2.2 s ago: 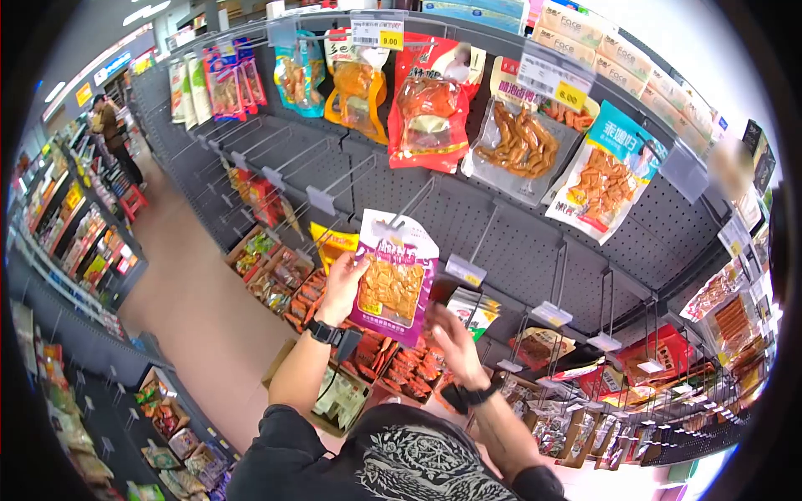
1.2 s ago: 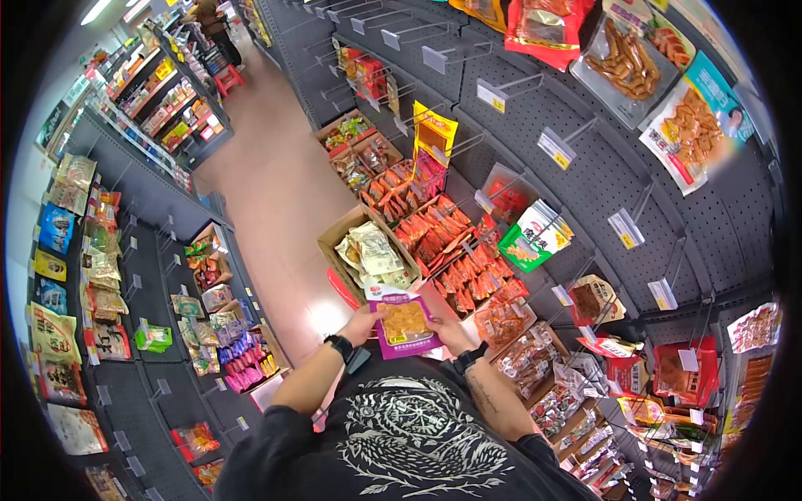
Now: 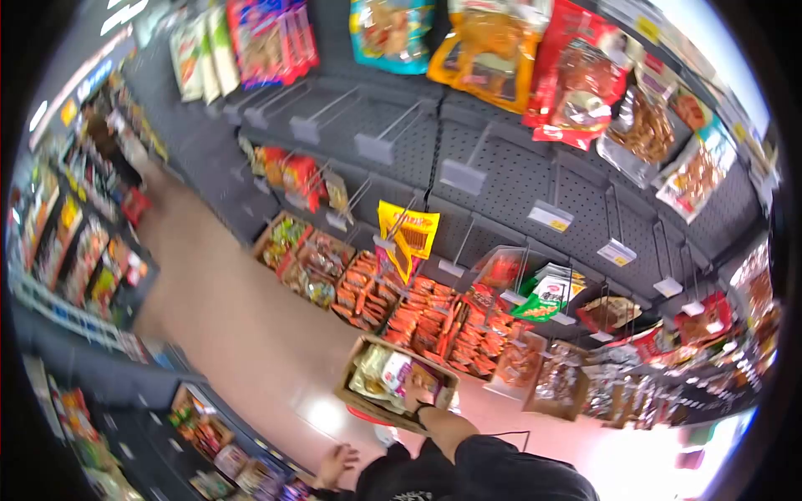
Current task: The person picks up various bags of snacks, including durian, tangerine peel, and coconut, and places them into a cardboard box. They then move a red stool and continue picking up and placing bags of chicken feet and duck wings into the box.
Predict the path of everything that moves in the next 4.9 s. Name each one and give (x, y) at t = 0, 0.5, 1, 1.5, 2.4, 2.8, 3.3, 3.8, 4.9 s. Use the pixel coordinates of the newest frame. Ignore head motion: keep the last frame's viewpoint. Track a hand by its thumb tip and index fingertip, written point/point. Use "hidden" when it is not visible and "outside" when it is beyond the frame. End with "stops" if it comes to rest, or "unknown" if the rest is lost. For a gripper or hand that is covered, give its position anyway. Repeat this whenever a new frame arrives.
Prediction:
purple and white dried tofu packet: (407, 377) (418, 378) (498, 327) (503, 250) (525, 208) (531, 195) stops
cream chicken snack packet: hidden hidden hidden hidden hidden hidden (390, 376) (387, 420) (434, 229)
left hand: (346, 446)/(351, 447) (432, 394)/(423, 385) (494, 311)/(493, 306) (499, 222)/(502, 221) (511, 194)/(500, 184) (407, 371)/(405, 368) (331, 446)/(334, 445) (353, 428)/(343, 408) (406, 237)/(411, 239)
right hand: (406, 390)/(413, 374) (437, 407)/(437, 386) (540, 302)/(537, 287) (554, 252)/(559, 245) (564, 191)/(565, 192) (551, 249)/(558, 241) (414, 390)/(415, 373) (412, 397)/(414, 388) (424, 268)/(449, 257)

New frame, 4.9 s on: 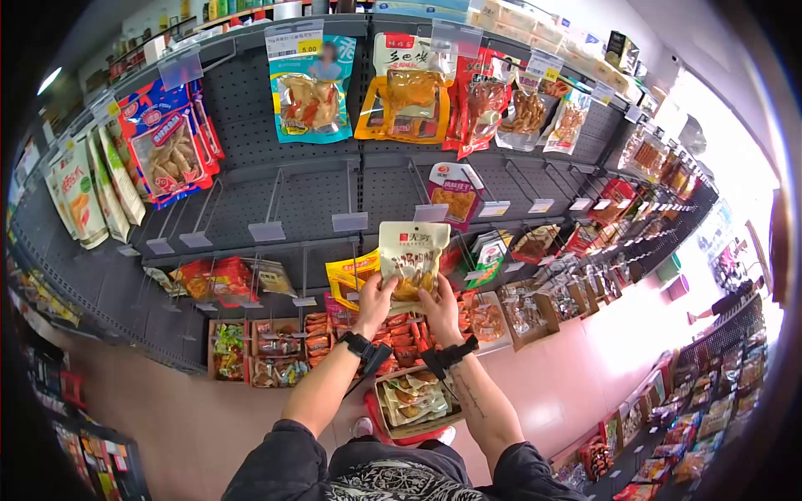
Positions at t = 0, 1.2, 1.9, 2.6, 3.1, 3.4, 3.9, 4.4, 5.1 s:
cream chicken snack packet: (412, 261) (403, 205) (400, 196) (400, 196) (400, 196) (400, 196) (400, 196) hidden hidden
cream chicken snack packet: hidden hidden (428, 394) (456, 386) (425, 350) (411, 279) (418, 246) (406, 207) (405, 198)
left hand: (396, 278)/(396, 278) (391, 214)/(389, 218) (426, 390)/(424, 376) (434, 406)/(437, 400) (414, 338)/(416, 330) (401, 272)/(396, 263) (410, 239)/(404, 232) (400, 201)/(390, 196) (410, 395)/(410, 389)
right hand: (422, 292)/(431, 274) (425, 326)/(427, 319) (457, 423)/(455, 421) (444, 391)/(434, 391) (421, 379)/(427, 359) (423, 337)/(441, 315) (440, 392)/(444, 382) (450, 411)/(451, 405) (461, 433)/(459, 429)

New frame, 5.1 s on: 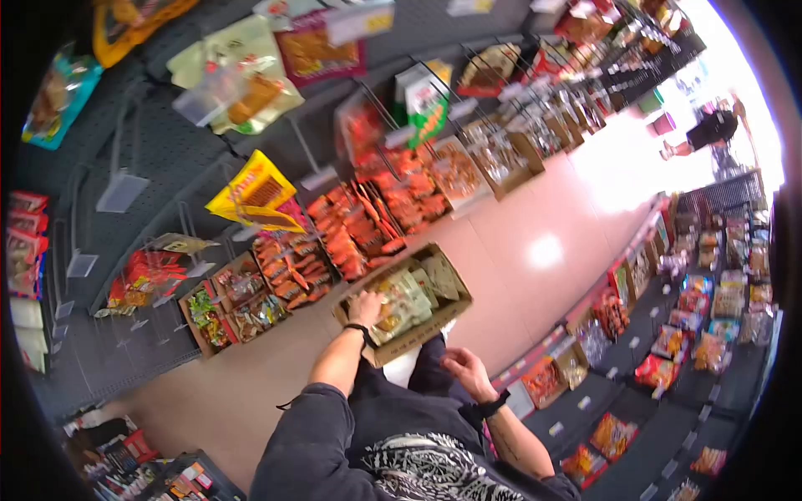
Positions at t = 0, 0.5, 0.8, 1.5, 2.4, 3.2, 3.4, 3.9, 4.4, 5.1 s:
cream snack packet with green seal: (396, 304) (375, 330) (294, 349) (185, 207) (183, 212) (167, 127) stops
cream chicken snack packet: hidden hidden hidden hidden hidden (383, 313) (383, 313) (397, 303) (378, 314) (206, 228)
left hand: (381, 306)/(379, 298) (374, 387)/(371, 380) (272, 360)/(276, 337) (170, 228)/(169, 217) (160, 226)/(164, 210) (169, 156)/(161, 155) (300, 259)/(292, 250) (374, 308)/(374, 296) (385, 378)/(374, 360) (175, 234)/(180, 223)
right hand: (446, 361)/(445, 352) (377, 346)/(373, 336) (305, 386)/(296, 358) (296, 338)/(296, 307) (347, 354)/(345, 339) (387, 357)/(388, 345) (424, 361)/(423, 352) (446, 371)/(444, 360) (384, 341)/(379, 323) (228, 260)/(240, 231)

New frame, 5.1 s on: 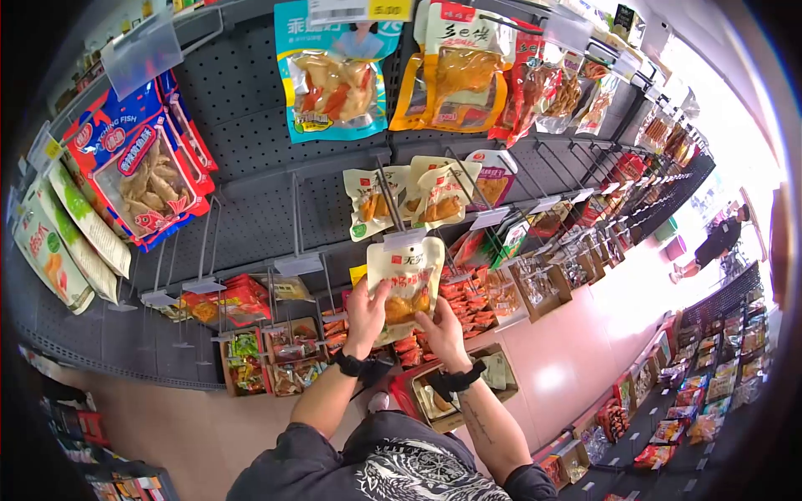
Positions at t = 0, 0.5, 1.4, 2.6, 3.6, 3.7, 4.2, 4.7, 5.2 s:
cream chicken snack packet: (403, 288) (397, 265) (373, 205) stops
cream snack packet with dark lettering: hidden hidden (473, 385) (428, 411) (320, 286) (319, 284) (303, 215) stops
left hand: (387, 284)/(387, 277) (375, 263)/(375, 256) (452, 387)/(451, 378) (421, 409)/(409, 394) (290, 275)/(294, 267) (290, 273)/(294, 265) (285, 211)/(283, 210) (451, 392)/(451, 383) (448, 385)/(445, 385)
right hand: (418, 315)/(427, 298) (410, 295)/(418, 278) (503, 433)/(501, 429) (446, 417)/(437, 405) (336, 317)/(344, 294) (337, 316)/(346, 293) (393, 371)/(397, 355) (488, 436)/(487, 431) (506, 445)/(507, 439)

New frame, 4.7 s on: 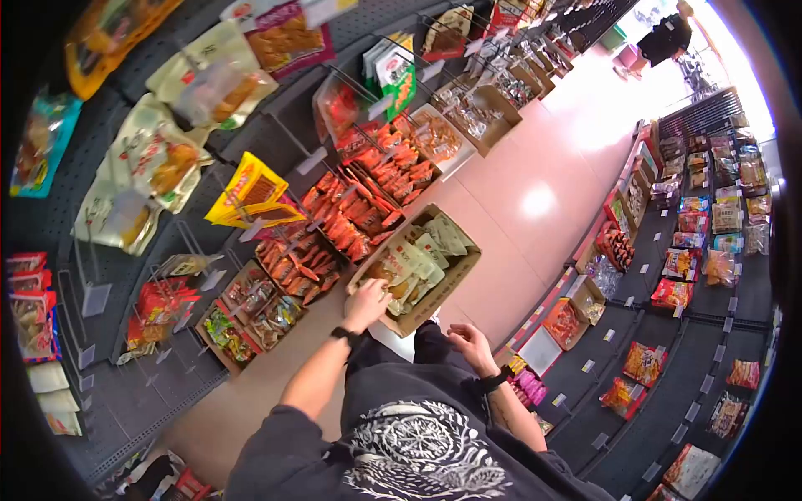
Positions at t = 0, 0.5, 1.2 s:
cream chicken snack packet: (391, 274) (410, 271) (211, 351)
left hand: (387, 294)/(383, 283) (395, 275)/(392, 275) (182, 369)/(166, 359)
right hand: (453, 334)/(452, 326) (483, 337)/(482, 327) (244, 351)/(237, 334)

